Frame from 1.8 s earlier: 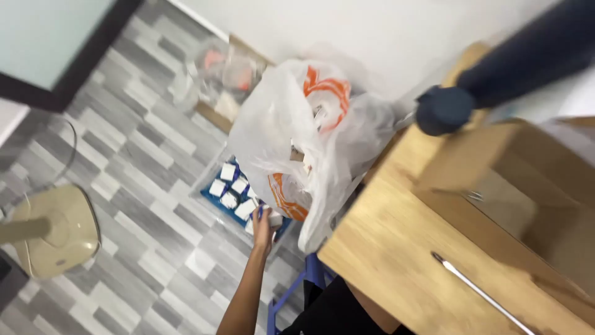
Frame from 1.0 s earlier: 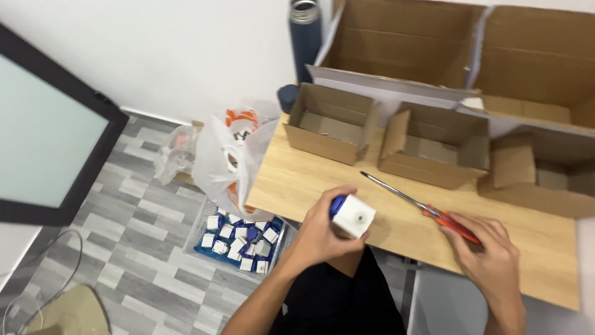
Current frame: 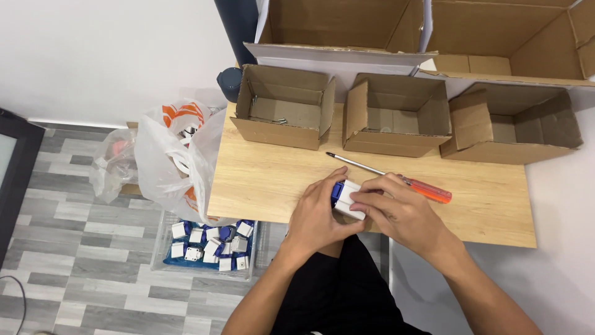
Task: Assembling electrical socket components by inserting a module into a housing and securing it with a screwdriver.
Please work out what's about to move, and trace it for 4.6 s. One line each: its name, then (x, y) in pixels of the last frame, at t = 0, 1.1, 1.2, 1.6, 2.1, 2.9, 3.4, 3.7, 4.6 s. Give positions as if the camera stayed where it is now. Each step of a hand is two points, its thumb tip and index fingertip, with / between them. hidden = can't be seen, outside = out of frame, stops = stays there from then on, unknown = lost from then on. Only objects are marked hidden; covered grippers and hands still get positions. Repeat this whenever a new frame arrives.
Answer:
small white plastic threaded cap: hidden hidden hidden hidden hidden (397, 192) (401, 198) (403, 193) (404, 172)
right hand: (356, 203)/(354, 201) (367, 208)/(353, 206) (367, 210)/(355, 200) (366, 209)/(353, 198) (373, 208)/(357, 204) (402, 196)/(395, 182) (398, 209)/(402, 191) (392, 203)/(398, 184) (392, 179)/(404, 160)

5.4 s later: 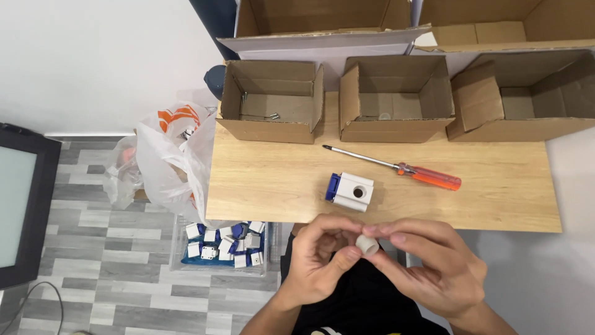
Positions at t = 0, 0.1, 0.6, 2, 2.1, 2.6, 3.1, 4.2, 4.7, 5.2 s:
small white plastic threaded cap: (367, 245) (366, 246) (366, 256) (360, 274) (360, 276) (363, 285) (366, 282) (373, 265) (367, 264) (367, 266)
left hand: (358, 250)/(360, 227) (356, 252)/(356, 229) (361, 265)/(353, 244) (352, 274)/(353, 269) (352, 275)/(352, 274) (354, 278)/(352, 283) (356, 278)/(354, 281) (368, 271)/(369, 255) (366, 268)/(360, 249) (365, 271)/(360, 249)
right hand: (368, 250)/(397, 237) (367, 252)/(396, 238) (368, 259)/(389, 256) (385, 294)/(368, 282) (386, 299)/(370, 285) (375, 297)/(374, 292) (360, 299)/(385, 283) (376, 273)/(375, 258) (371, 269)/(366, 261) (371, 270)/(364, 262)

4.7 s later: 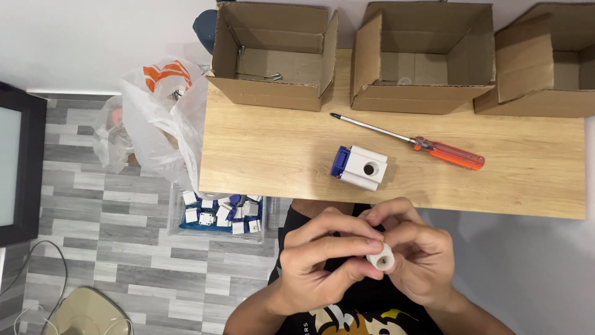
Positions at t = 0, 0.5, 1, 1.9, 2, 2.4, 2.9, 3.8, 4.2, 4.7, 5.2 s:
white and blue socket housing: (360, 167) (360, 167) (360, 167) (360, 167) (360, 167) (360, 165) (356, 163) (336, 147) (336, 147) (337, 146) (336, 151)
orange-handled screwdriver: (410, 141) (410, 141) (410, 141) (410, 141) (410, 141) (410, 141) (410, 141) (433, 213) (430, 217) (424, 216) (423, 218)
small white plastic threaded cap: (381, 259) (382, 261) (392, 277) (436, 142) (458, 77) (427, 76) hidden hidden hidden hidden hidden
left hand: (382, 266)/(378, 246) (381, 269)/(377, 245) (387, 278)/(390, 267) (373, 194)/(357, 159) (369, 189)/(351, 142) (366, 191)/(356, 139) (354, 187)/(376, 140) (349, 172)/(339, 124) (351, 177)/(338, 127) (350, 176)/(339, 128) (353, 179)/(352, 138)
right hand: (384, 263)/(378, 252) (384, 264)/(376, 253) (386, 280)/(389, 264) (436, 145)/(436, 134) (453, 88)/(464, 70) (403, 148)/(414, 136) (425, 163)/(434, 143) (459, 233)/(464, 221) (452, 236)/(458, 225) (453, 235)/(451, 221) (465, 233)/(444, 226)

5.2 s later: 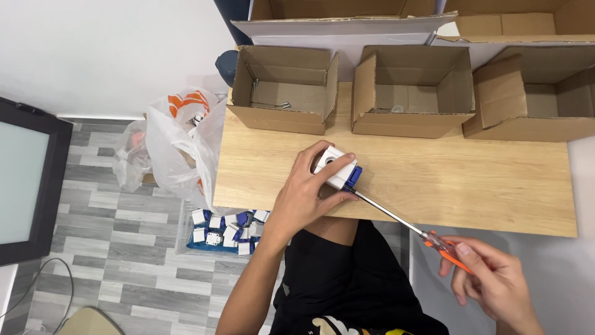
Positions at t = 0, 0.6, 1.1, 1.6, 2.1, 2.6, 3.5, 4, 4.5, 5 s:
orange-handled screwdriver: (422, 234) (420, 240) (431, 230) (433, 230) (432, 230) (437, 224) (433, 226) (438, 221) (441, 224) (437, 225)
right hand: (463, 249)/(443, 243) (456, 243)/(426, 256) (454, 259)/(459, 234) (469, 249)/(468, 235) (482, 238)/(461, 234) (473, 255)/(483, 240) (489, 230)/(462, 230) (474, 251)/(483, 242) (478, 245)/(482, 229) (482, 234)/(469, 231)

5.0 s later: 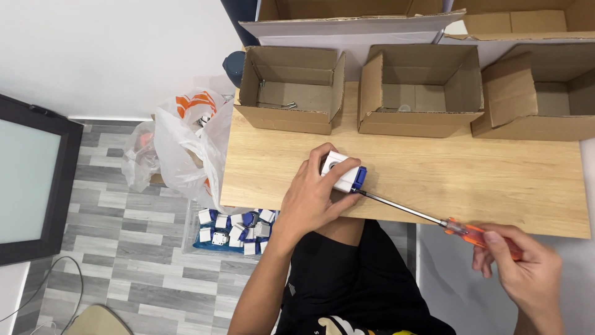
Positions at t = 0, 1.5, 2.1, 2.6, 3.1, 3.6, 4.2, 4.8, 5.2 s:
orange-handled screwdriver: (443, 224) (469, 222) (456, 213) (457, 206) (445, 218) (433, 221) stops
small metal screw: (359, 192) (368, 191) (335, 138) (307, 92) stops
left hand: (359, 193)/(356, 161) (364, 196)/(356, 161) (349, 175)/(363, 177) (340, 151)/(343, 137) (366, 194)/(351, 163) (363, 190)/(350, 170) (362, 191)/(357, 164) stops
right hand: (490, 233)/(477, 230) (506, 250)/(517, 233) (492, 240)/(504, 226) (501, 235)/(503, 220) (490, 243)/(488, 230) (477, 245)/(476, 233) (467, 252)/(472, 239) (471, 253)/(474, 241) (476, 242)/(465, 231)

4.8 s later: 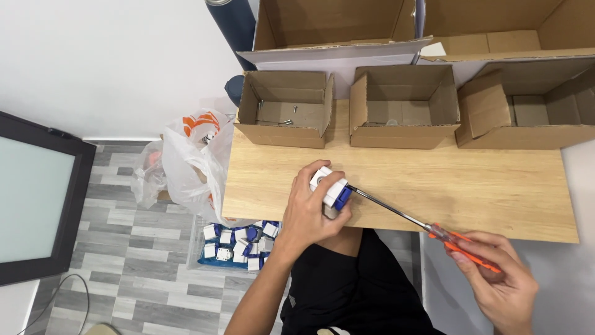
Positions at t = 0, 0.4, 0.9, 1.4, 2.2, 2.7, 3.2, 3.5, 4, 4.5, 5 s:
right hand: (459, 256)/(461, 244) (465, 246)/(454, 236) (469, 242)/(454, 233) (457, 250)/(460, 230) (471, 241)/(449, 237) (463, 248)/(464, 231) (461, 257)/(470, 243) (467, 244)/(461, 235) (470, 243)/(455, 236) (470, 243)/(459, 231) (460, 247)/(466, 226)

